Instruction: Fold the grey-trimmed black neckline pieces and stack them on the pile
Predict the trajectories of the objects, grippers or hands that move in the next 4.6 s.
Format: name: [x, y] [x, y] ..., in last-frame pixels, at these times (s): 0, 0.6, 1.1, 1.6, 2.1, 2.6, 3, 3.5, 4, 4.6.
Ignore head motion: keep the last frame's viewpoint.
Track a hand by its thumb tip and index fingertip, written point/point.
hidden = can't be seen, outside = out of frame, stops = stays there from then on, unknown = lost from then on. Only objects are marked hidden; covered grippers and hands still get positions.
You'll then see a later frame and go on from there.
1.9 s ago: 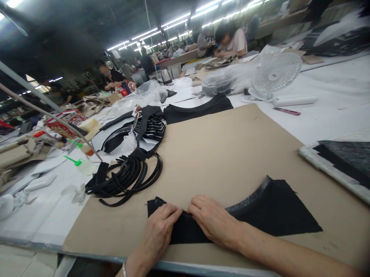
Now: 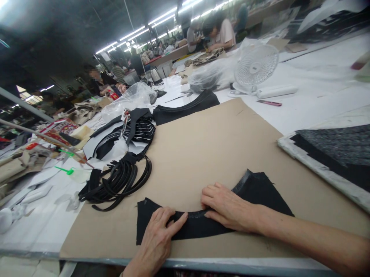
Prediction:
black neckline piece with grey trim: [213, 220] [211, 223] [211, 224] [211, 224] [211, 225] [212, 228] stops
left hand: [172, 224]/[188, 215] [195, 218]/[200, 213] [190, 209]/[193, 215] [196, 213]/[204, 215] [192, 207]/[193, 209] [193, 222]/[204, 218] [193, 222]/[204, 219] [198, 232]/[209, 218] [198, 233]/[209, 214] [198, 236]/[208, 217]
right hand: [208, 214]/[208, 213] [212, 216]/[209, 211] [212, 216]/[208, 211] [213, 217]/[209, 211] [214, 219]/[212, 216] [212, 217]/[208, 215] [215, 217]/[211, 217] [221, 216]/[219, 218] [228, 213]/[231, 219] [228, 214]/[233, 219]

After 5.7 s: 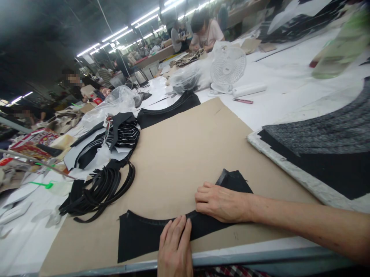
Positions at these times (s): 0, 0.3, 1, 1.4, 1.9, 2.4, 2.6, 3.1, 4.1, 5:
black neckline piece with grey trim: [190, 226] [191, 228] [193, 234] [195, 238] [194, 238] [192, 232] stops
left hand: [181, 237]/[191, 221] [183, 229]/[186, 213] [180, 231]/[184, 220] [187, 239]/[194, 227] [174, 231]/[180, 223] [179, 221]/[186, 211] [189, 222]/[199, 217] [190, 223]/[201, 218] [195, 230]/[206, 214] [207, 223]/[223, 208]
right hand: [201, 211]/[206, 213] [202, 214]/[208, 216] [204, 218]/[208, 219] [205, 222]/[210, 222] [205, 225]/[208, 222] [199, 223]/[199, 216] [202, 220]/[203, 215] [213, 213]/[215, 218] [227, 210]/[232, 211] [240, 205]/[241, 208]

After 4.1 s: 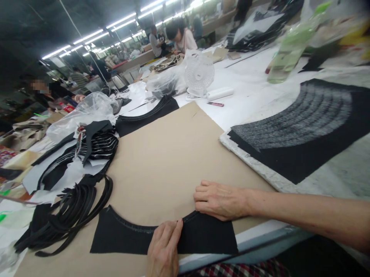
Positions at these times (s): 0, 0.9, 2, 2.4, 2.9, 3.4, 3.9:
left hand: [174, 237]/[183, 219] [184, 228]/[199, 209] [194, 223]/[206, 203] [195, 221]/[209, 201] stops
right hand: [202, 211]/[206, 212] [213, 205]/[214, 206] [214, 202]/[215, 202] [216, 199]/[215, 199] [220, 202]/[207, 198] [223, 205]/[208, 197] [232, 208]/[207, 197]

